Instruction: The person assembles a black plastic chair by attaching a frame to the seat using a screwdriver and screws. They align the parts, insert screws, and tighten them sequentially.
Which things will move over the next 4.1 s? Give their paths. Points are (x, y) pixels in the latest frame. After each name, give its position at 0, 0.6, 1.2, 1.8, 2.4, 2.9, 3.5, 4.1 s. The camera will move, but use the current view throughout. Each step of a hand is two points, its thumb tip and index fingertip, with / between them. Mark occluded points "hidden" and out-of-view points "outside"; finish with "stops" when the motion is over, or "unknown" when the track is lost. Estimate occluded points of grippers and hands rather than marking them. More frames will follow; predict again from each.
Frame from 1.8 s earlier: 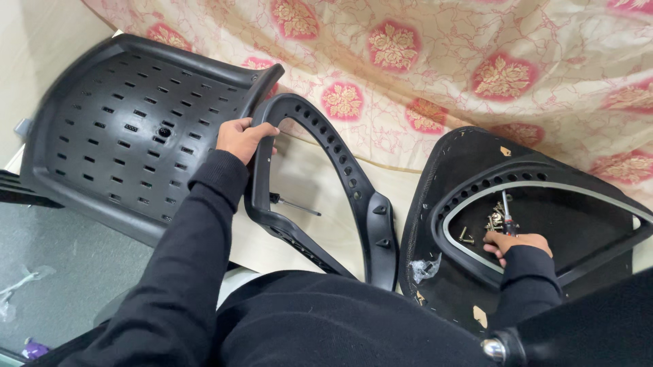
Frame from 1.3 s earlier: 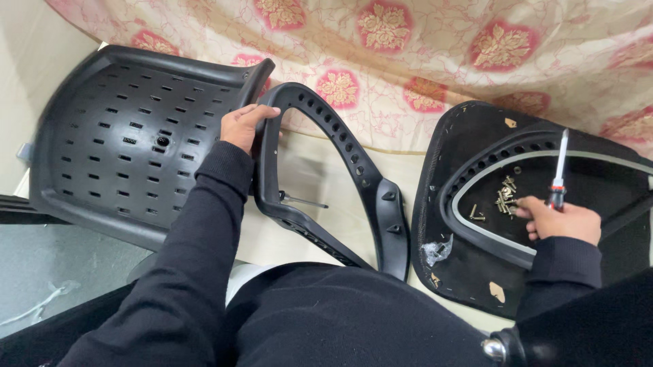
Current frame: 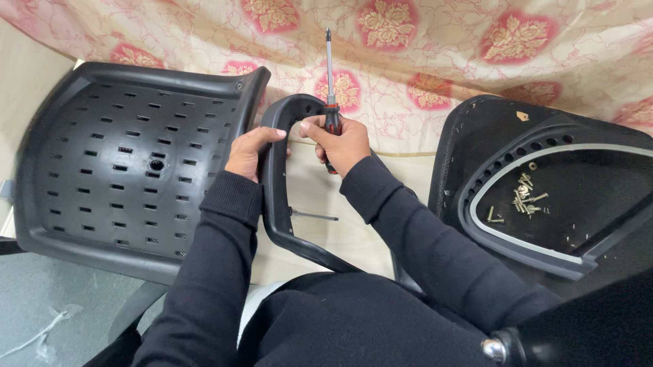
black plastic armrest frame with holes: (304, 106) (296, 104) (296, 106) (342, 136) (344, 133) (294, 105) (291, 106) (343, 142)
screwdriver with red and black handle: (332, 105) (315, 97) (325, 106) (322, 116) (328, 111) (324, 102) (315, 103) (347, 157)
right hand: (305, 125)/(305, 127) (294, 122)/(300, 123) (295, 120)/(297, 123) (296, 118)/(297, 123) (295, 119)/(299, 124) (293, 119)/(298, 122) (291, 127)/(298, 121) (351, 177)/(352, 163)

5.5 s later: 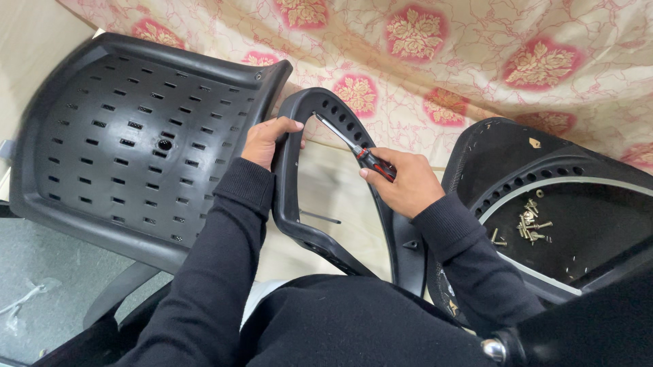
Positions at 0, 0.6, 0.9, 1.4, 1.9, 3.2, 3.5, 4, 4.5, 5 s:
screwdriver with red and black handle: (362, 154) (362, 153) (364, 148) (370, 129) (369, 112) (373, 116) (373, 119) stops
left hand: (296, 124)/(298, 132) (296, 125)/(298, 133) (295, 124)/(298, 133) (295, 124)/(300, 131) (295, 124)/(300, 132) (295, 123)/(308, 122) (295, 122)/(305, 125) stops
right hand: (363, 173)/(367, 156) (362, 173)/(366, 157) (366, 164)/(365, 158) (381, 147)/(390, 124) (384, 115)/(394, 104) (395, 116)/(407, 112) (395, 128)/(416, 113) (391, 116)/(401, 130) (386, 118)/(398, 120) (383, 136)/(400, 112)

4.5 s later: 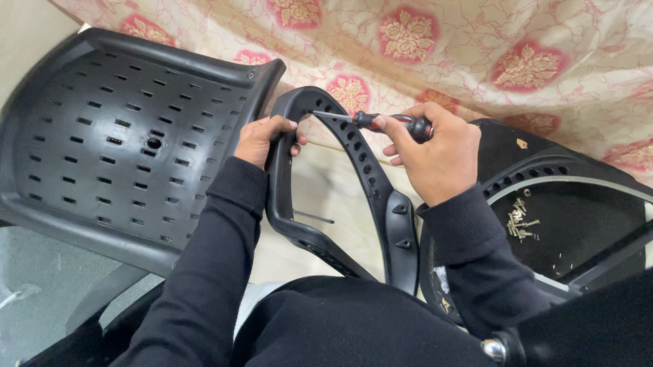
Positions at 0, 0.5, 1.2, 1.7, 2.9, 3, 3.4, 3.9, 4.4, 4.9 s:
black plastic armrest frame with holes: (359, 153) (361, 153) (361, 154) (362, 153) (360, 153) (361, 153) (361, 153) (361, 156) (365, 157) (369, 164)
screwdriver with red and black handle: (365, 120) (365, 123) (362, 124) (358, 132) (365, 126) (361, 124) (362, 124) stops
right hand: (382, 121)/(393, 123) (379, 138)/(395, 116) (368, 138)/(388, 124) (373, 130)/(384, 159) (377, 138)/(382, 123) (373, 130)/(381, 123) (382, 141)/(389, 127) (382, 123)/(377, 133) (379, 147)/(386, 123) (379, 141)/(390, 123)

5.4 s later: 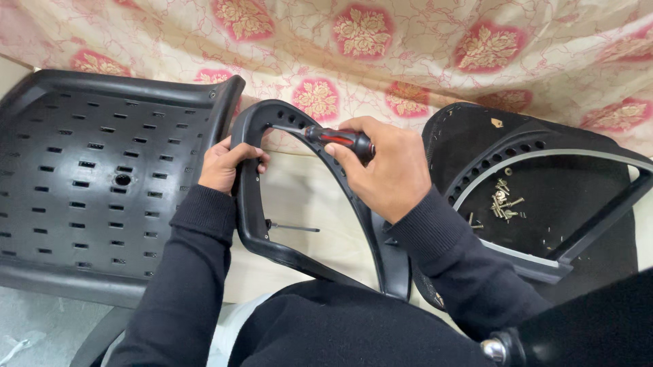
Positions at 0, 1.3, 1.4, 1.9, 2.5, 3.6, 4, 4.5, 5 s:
screwdriver with red and black handle: (317, 135) (310, 133) (309, 134) (306, 134) (306, 143) (312, 151) (365, 146) (390, 164) (380, 184)
small metal screw: (269, 125) (264, 127) (264, 127) (262, 127) (262, 129) (261, 128) (258, 133) (258, 133) hidden
left hand: (254, 149)/(259, 144) (251, 151)/(256, 140) (250, 150)/(256, 140) (249, 152)/(254, 141) (250, 155)/(254, 141) (250, 154)/(254, 142) (252, 155)/(257, 141) (250, 164)/(238, 149) (253, 168)/(230, 114)
right hand: (332, 148)/(344, 129) (322, 145)/(339, 127) (320, 141)/(340, 130) (320, 127)/(349, 151) (326, 170)/(335, 146) (330, 177)/(342, 167) (382, 161)/(372, 177) (384, 181)/(380, 187) (374, 200)/(373, 204)

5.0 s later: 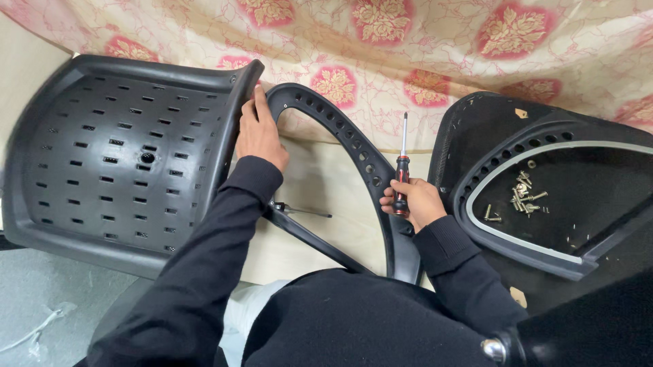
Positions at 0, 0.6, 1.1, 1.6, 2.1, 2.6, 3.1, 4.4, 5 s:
black plastic armrest frame with holes: (357, 146) (360, 153) (361, 154) (361, 158) (362, 159) (363, 159) (362, 158) (354, 145) (354, 144)
screwdriver with red and black handle: (402, 165) (428, 163) (565, 155) (575, 192) (561, 191) (557, 193) (581, 194) (383, 148) (380, 155)
left hand: (275, 144)/(254, 87) (284, 156)/(251, 110) (329, 156)/(307, 139) (332, 139)/(330, 137) (332, 137)/(329, 144) (332, 136)/(333, 141) (341, 140)/(341, 147) (354, 154)/(348, 159) (338, 135)/(332, 135)
right hand: (395, 181)/(394, 186) (401, 181)/(405, 187) (527, 158)/(520, 168) (540, 213)/(550, 220) (527, 214)/(541, 221) (528, 214)/(537, 222) (548, 213)/(555, 223) (369, 174)/(374, 172) (366, 179)/(371, 176)

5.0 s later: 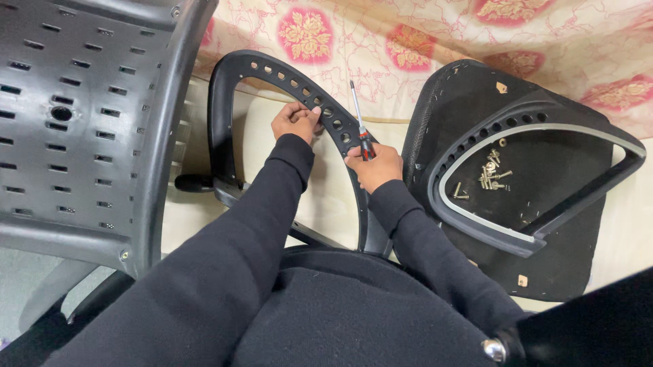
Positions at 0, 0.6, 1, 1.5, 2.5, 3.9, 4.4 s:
screwdriver with red and black handle: (363, 135) (360, 140) (354, 137) (358, 135) (355, 133) (380, 176) (385, 173)
left hand: (317, 109)/(310, 108) (319, 111)/(314, 113) (338, 133)/(334, 137) (338, 140)/(335, 140) (345, 149)/(339, 146) stops
right hand: (348, 160)/(352, 157) (350, 161)/(352, 157) (350, 158)/(351, 156) (349, 157)/(355, 155) (353, 151)/(358, 156) (385, 192)/(391, 178) (390, 187)/(397, 171)

